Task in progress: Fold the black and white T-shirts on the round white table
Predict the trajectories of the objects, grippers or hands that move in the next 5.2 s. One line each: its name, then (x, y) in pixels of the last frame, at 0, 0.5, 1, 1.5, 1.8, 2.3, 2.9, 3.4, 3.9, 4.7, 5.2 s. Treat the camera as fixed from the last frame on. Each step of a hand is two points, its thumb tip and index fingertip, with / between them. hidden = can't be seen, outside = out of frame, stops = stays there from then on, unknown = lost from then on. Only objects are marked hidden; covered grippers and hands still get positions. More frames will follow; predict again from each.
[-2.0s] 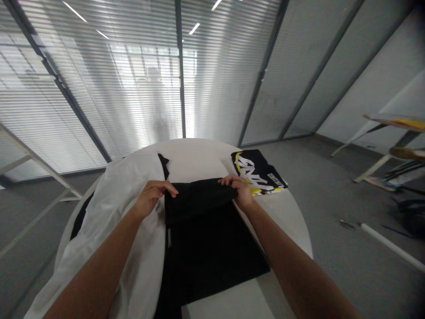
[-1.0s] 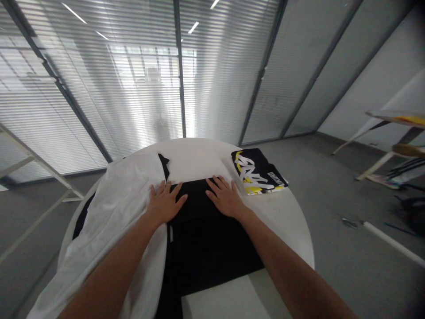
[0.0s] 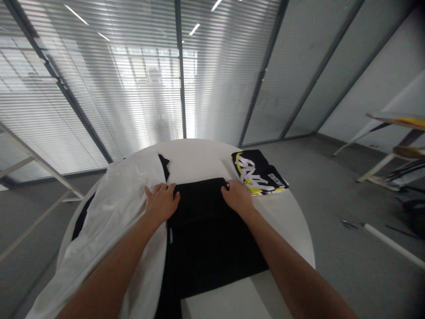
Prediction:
plain black T-shirt: (210, 239) (210, 242) (207, 229) (203, 210) (199, 194) (198, 198) (198, 201) (199, 202) (202, 211) (208, 207) hidden
left hand: (178, 192)/(175, 186) (176, 191)/(169, 191) (174, 182)/(171, 182) (169, 175)/(166, 174) (167, 175)/(162, 174) (158, 184)/(166, 181) (192, 201)/(191, 188) (193, 201)/(192, 187) (186, 194)/(180, 182) (164, 191)/(162, 185) (163, 191)/(161, 185)
right hand: (224, 186)/(226, 183) (222, 186)/(223, 187) (223, 181)/(225, 176) (224, 175)/(227, 171) (226, 175)/(227, 174) (236, 185)/(231, 179) (205, 200)/(205, 186) (209, 193)/(206, 180) (212, 194)/(217, 189) (221, 190)/(221, 189) unknown

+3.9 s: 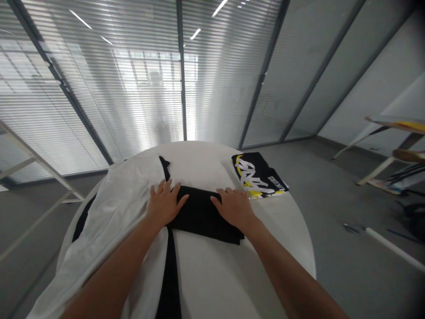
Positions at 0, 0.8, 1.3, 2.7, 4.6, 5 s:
plain black T-shirt: (203, 214) (208, 209) hidden (255, 173) (261, 171) (261, 171)
white T-shirt: (112, 228) (112, 228) (112, 228) (112, 228) (145, 195) (137, 221)
left hand: (187, 196)/(181, 184) (165, 193)/(163, 187) (164, 193)/(162, 187) (166, 193)/(162, 186) (139, 159)/(144, 154) (162, 188)/(161, 178)
right hand: (212, 196)/(218, 191) (222, 192)/(222, 191) unknown

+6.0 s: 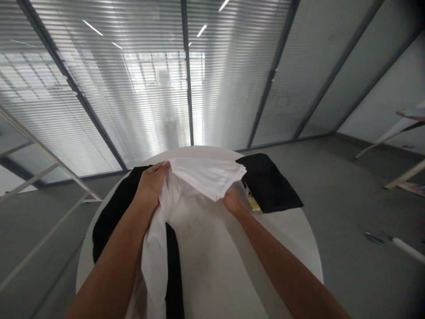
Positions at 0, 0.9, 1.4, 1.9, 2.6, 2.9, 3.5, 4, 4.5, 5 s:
white T-shirt: (163, 208) (174, 228) (165, 213) (161, 215) (162, 217) (160, 218) (184, 211) (187, 210) (192, 215) (193, 227)
left hand: (172, 165)/(174, 165) (187, 181)/(186, 186) unknown
right hand: (215, 190)/(212, 191) (199, 171)/(196, 175) (223, 163)/(222, 161) (226, 175)/(230, 171) (210, 188)/(206, 187) (217, 183)/(214, 179) unknown

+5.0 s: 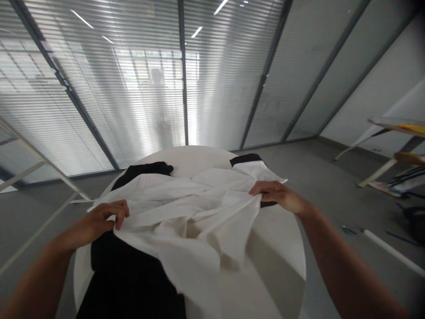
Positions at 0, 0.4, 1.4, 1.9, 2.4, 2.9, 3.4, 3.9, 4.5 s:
white T-shirt: (191, 222) (191, 230) (190, 235) (190, 223) (188, 216) (188, 221) stops
left hand: (126, 220)/(117, 228) (160, 266)/(168, 250) (164, 174)/(166, 174) (172, 180)/(171, 179) (154, 163)/(154, 164) (157, 173)/(159, 172) (164, 175)/(167, 175) unknown
right hand: (255, 198)/(251, 199) (237, 225)/(227, 222) (212, 174)/(205, 173) (208, 183)/(209, 176) (213, 164)/(211, 157) (210, 178)/(209, 172) (212, 180)/(211, 179) (212, 166)/(215, 157) (195, 178)/(194, 171)

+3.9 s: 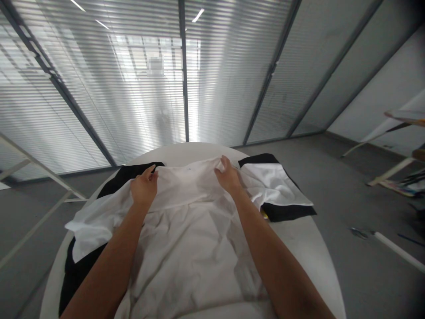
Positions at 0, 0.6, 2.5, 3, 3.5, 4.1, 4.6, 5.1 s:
right hand: (218, 168)/(221, 157) (197, 183)/(196, 173) (192, 187)/(192, 176) (191, 188)/(189, 178) (187, 196)/(181, 184) stops

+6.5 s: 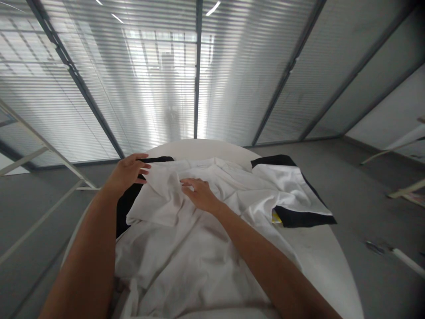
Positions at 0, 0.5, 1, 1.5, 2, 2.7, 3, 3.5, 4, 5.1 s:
left hand: (146, 166)/(149, 158) (141, 172)/(144, 164) (142, 173)/(147, 168) (154, 160)/(154, 160) (152, 156)/(152, 157) (151, 171)/(147, 178) (149, 170)/(149, 171) (162, 174)/(159, 163) (172, 182)/(172, 172) (179, 186)/(182, 177)
right hand: (184, 188)/(181, 180) (178, 199)/(169, 188) (167, 218)/(149, 198) (188, 181)/(185, 167) (186, 193)/(180, 178) (184, 197)/(181, 179) (176, 206)/(174, 192) (191, 201)/(188, 191) (224, 174)/(223, 170) (269, 160)/(269, 152)

